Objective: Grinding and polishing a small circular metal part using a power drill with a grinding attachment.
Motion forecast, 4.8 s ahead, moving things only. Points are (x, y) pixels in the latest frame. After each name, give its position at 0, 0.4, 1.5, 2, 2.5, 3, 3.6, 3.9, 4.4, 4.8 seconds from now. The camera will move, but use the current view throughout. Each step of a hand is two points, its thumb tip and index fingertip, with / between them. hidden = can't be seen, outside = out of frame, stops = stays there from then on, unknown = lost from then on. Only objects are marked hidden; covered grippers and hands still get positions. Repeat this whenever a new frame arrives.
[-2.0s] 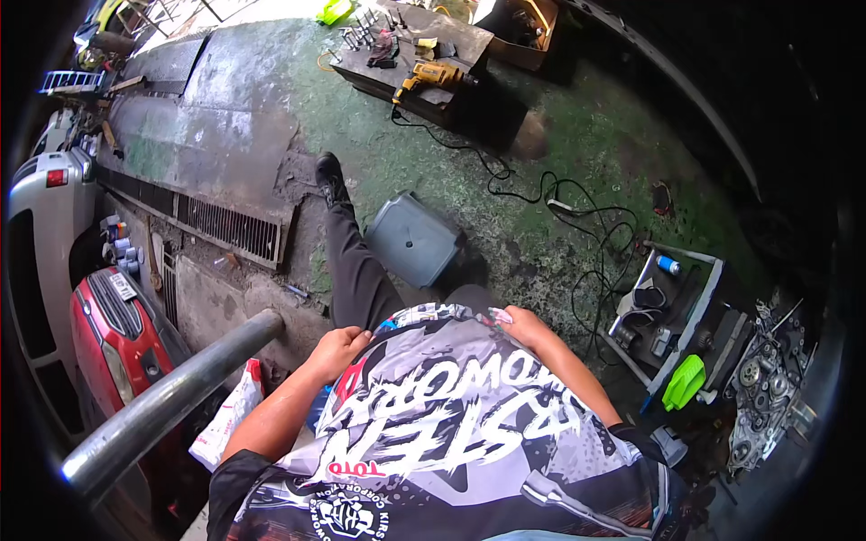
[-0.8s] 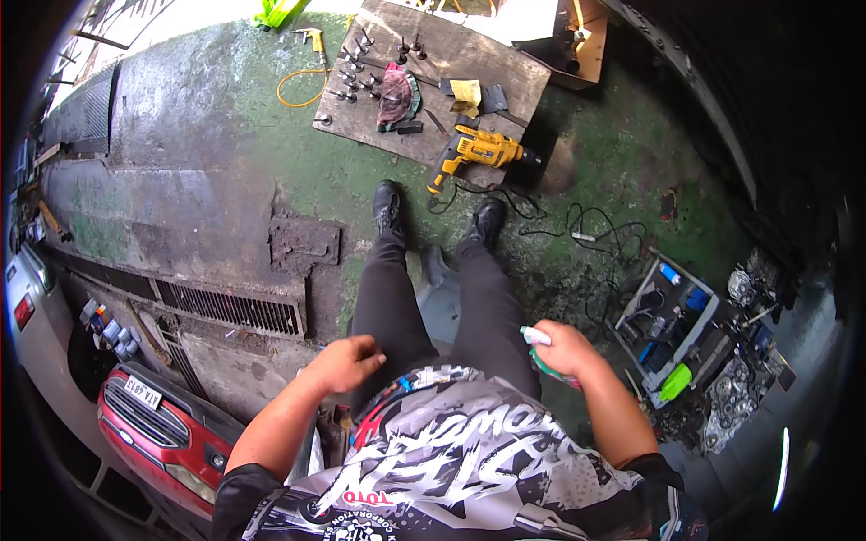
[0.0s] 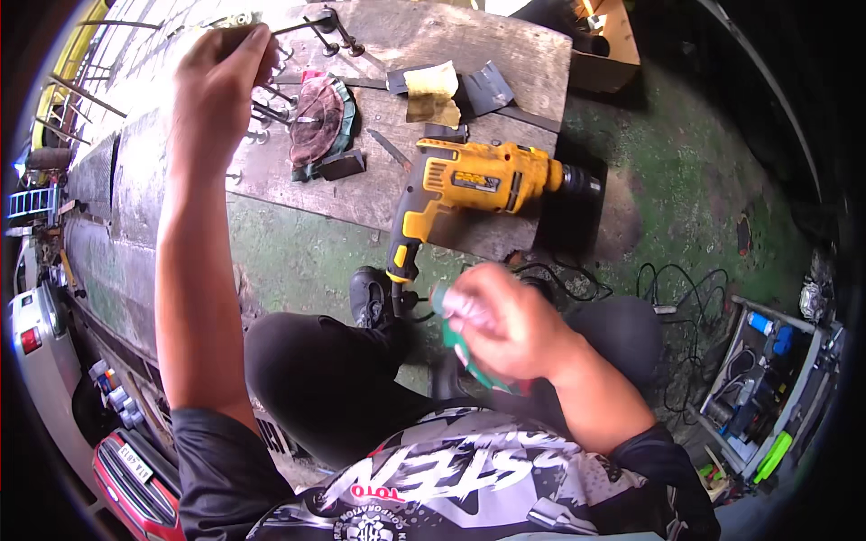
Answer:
orange and green rag: (467, 331) (549, 306) (526, 297) (536, 323) (509, 340) (493, 342) stops
metal engine valve: (300, 26) (339, 75) (492, 296) (476, 310) (476, 314) (477, 297) stops
left hand: (270, 32)/(270, 34) (528, 360)/(522, 355) (478, 317)/(498, 307) (475, 325)/(502, 313) (470, 309)/(488, 299) (473, 301)/(489, 288) (476, 303)/(497, 287) (480, 303)/(501, 284) (486, 310)/(507, 293) (486, 309)/(506, 292)
right hand: (465, 327)/(462, 290) (557, 313)/(555, 281) (597, 283)/(540, 266) (613, 333)/(538, 262) (502, 324)/(510, 297) (489, 323)/(486, 305) (490, 322)/(487, 309) stops

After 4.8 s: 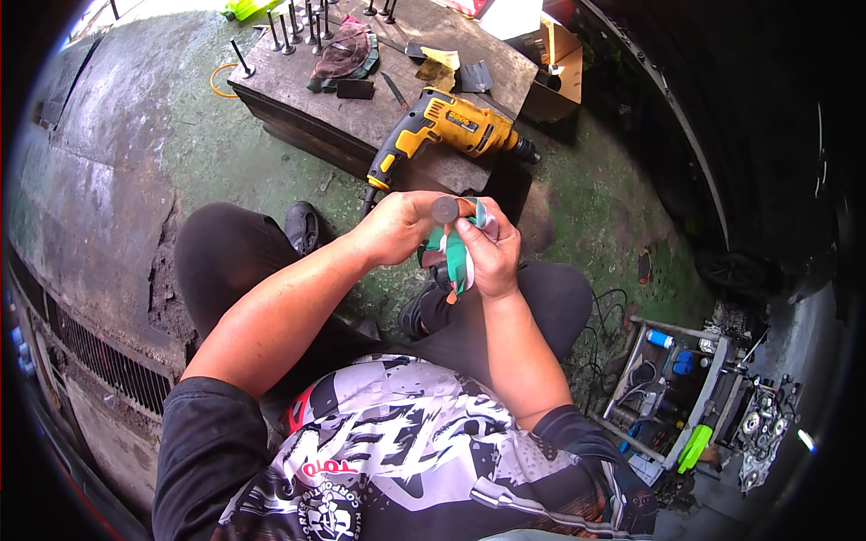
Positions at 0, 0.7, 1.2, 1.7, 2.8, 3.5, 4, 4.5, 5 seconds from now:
orange and green rag: (457, 243) (457, 212) (465, 210) (461, 208) (467, 216) (451, 223) (445, 224) stops
metal engine valve: (445, 210) (467, 184) (449, 199) (433, 181) (441, 208) (437, 205) (432, 204) stops
left hand: (449, 220)/(466, 210) (449, 196)/(462, 200) (429, 187)/(451, 172) (436, 190)/(445, 183) (436, 218)/(451, 214) stops
right hand: (457, 227)/(458, 214) (484, 200)/(457, 184) (503, 192)/(469, 170) (508, 194)/(476, 169) (495, 189)/(480, 191) (468, 202)/(462, 199) (460, 204)/(458, 210) (458, 204)/(457, 207) (457, 204)/(455, 203)

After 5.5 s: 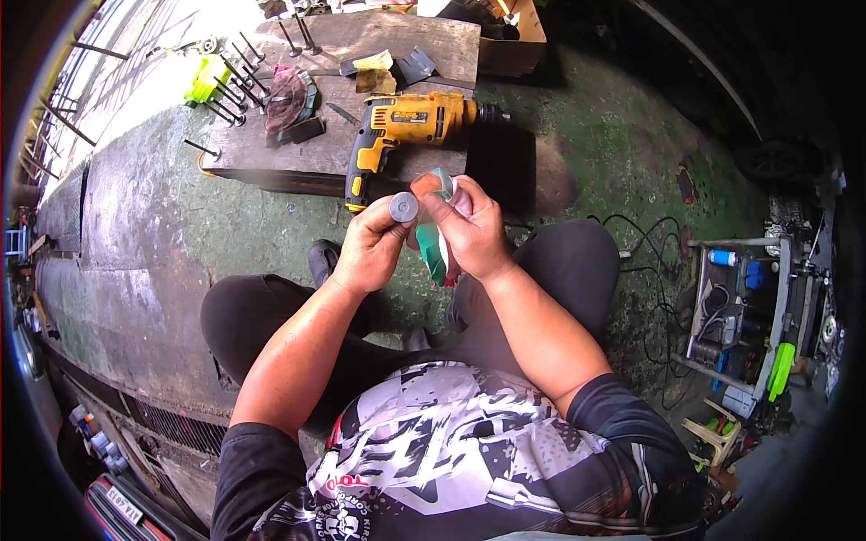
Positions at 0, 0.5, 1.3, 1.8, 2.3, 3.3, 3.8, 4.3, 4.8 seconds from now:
orange and green rag: (434, 220) (378, 252) (274, 313) (219, 306) stops
metal engine valve: (403, 207) (403, 206) (213, 252) (365, 251) (550, 126) (516, 131) (547, 137) stops
left hand: (412, 223)/(422, 213) (412, 222)/(422, 211) (219, 293)/(228, 283) (330, 255)/(333, 251) (376, 165)/(357, 157) (376, 171)/(346, 134) (375, 167)/(342, 139) (375, 170)/(339, 145) (392, 173)/(355, 152)

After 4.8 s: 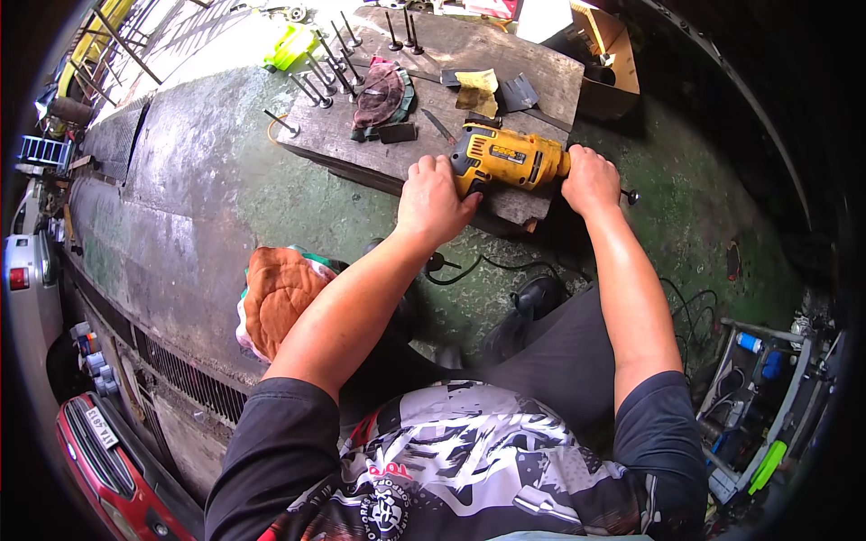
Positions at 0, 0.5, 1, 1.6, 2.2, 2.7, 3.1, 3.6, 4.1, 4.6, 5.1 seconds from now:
metal engine valve: (631, 196) (634, 199) hidden hidden hidden (634, 214) (634, 214) (634, 214) (632, 207) stops
dark gray sandpaper piece: (449, 78) (449, 78) (449, 78) (449, 78) (483, 85) (538, 199) (559, 226) (540, 189) (660, 186) (662, 195) (675, 198)
yellow sandpaper piece: (476, 83) (476, 83) (476, 83) (488, 44) (493, 51) stops
left hand: (477, 198)/(444, 165) (479, 198)/(446, 163) (480, 208)/(444, 163) (484, 232)/(447, 173) (474, 158)/(451, 136) (520, 188)/(515, 177) (543, 217)/(540, 195) (527, 187)/(526, 190) (516, 189)/(488, 151) (480, 193)/(440, 158) (477, 191)/(447, 165)
right hand: (579, 172)/(578, 163) (581, 175)/(579, 165) (521, 119)/(529, 87) (491, 67)/(486, 57) (502, 77)/(500, 75) (555, 192)/(549, 173) (576, 221)/(578, 203) (582, 206)/(577, 170) (656, 184)/(658, 173) (666, 190)/(663, 188) (679, 191)/(672, 192)

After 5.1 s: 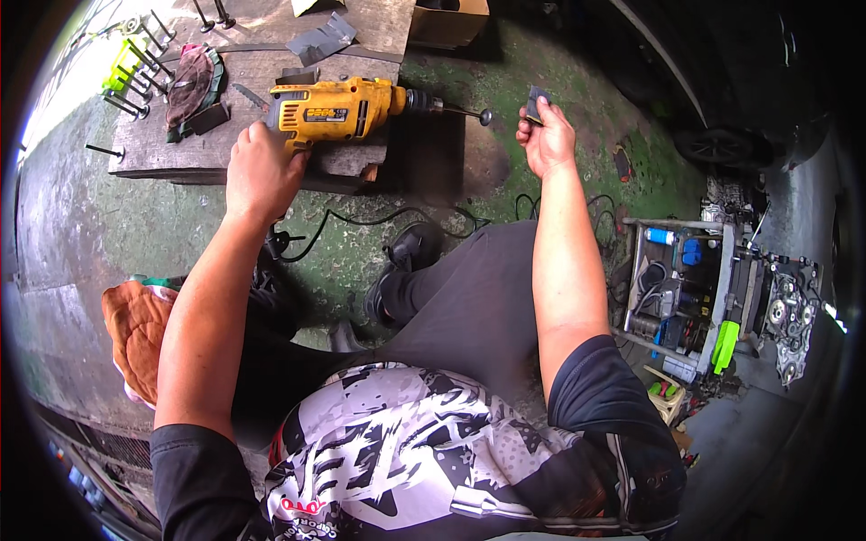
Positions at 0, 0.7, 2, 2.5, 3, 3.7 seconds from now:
metal engine valve: (484, 116) (483, 110) (464, 113) (463, 106) (478, 106) (477, 101)
dark gray sandpaper piece: (536, 105) (517, 113) (492, 107) (490, 99) (487, 114) (487, 108)
left hand: (303, 154)/(265, 136) (299, 164)/(261, 131) (291, 170)/(260, 148) stops
right hand: (541, 99)/(533, 101) (526, 96)/(525, 100) (486, 103)/(500, 106) (483, 100)/(497, 99) (483, 105)/(496, 110) (482, 107)/(496, 113)

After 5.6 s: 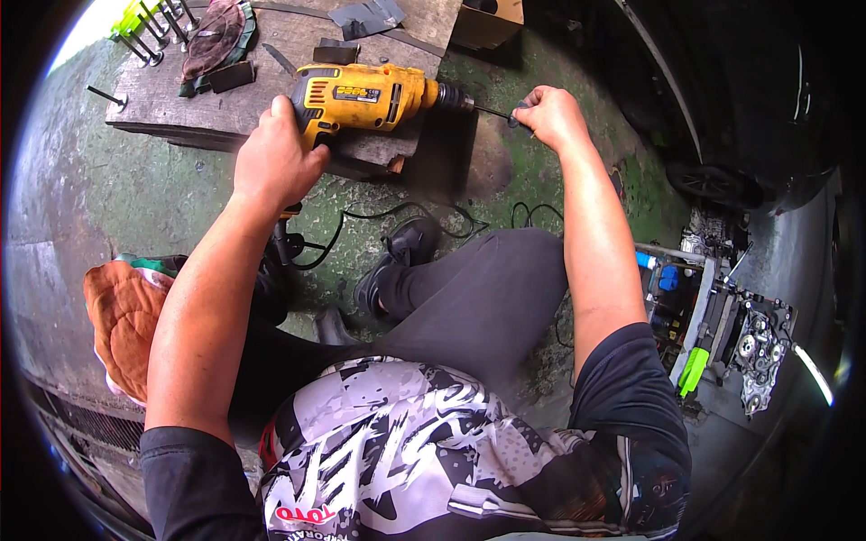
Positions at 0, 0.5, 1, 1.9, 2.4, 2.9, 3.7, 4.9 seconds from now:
dark gray sandpaper piece: (522, 111) (519, 110) (516, 105) (510, 141) (507, 142) (505, 139) (505, 136) (515, 140)
right hand: (517, 115)/(530, 113) (515, 113)/(527, 111) (512, 111)/(521, 106) (508, 130)/(523, 137) (507, 133)/(517, 133) (508, 128)/(519, 136) (509, 125)/(520, 135) (518, 128)/(528, 139)

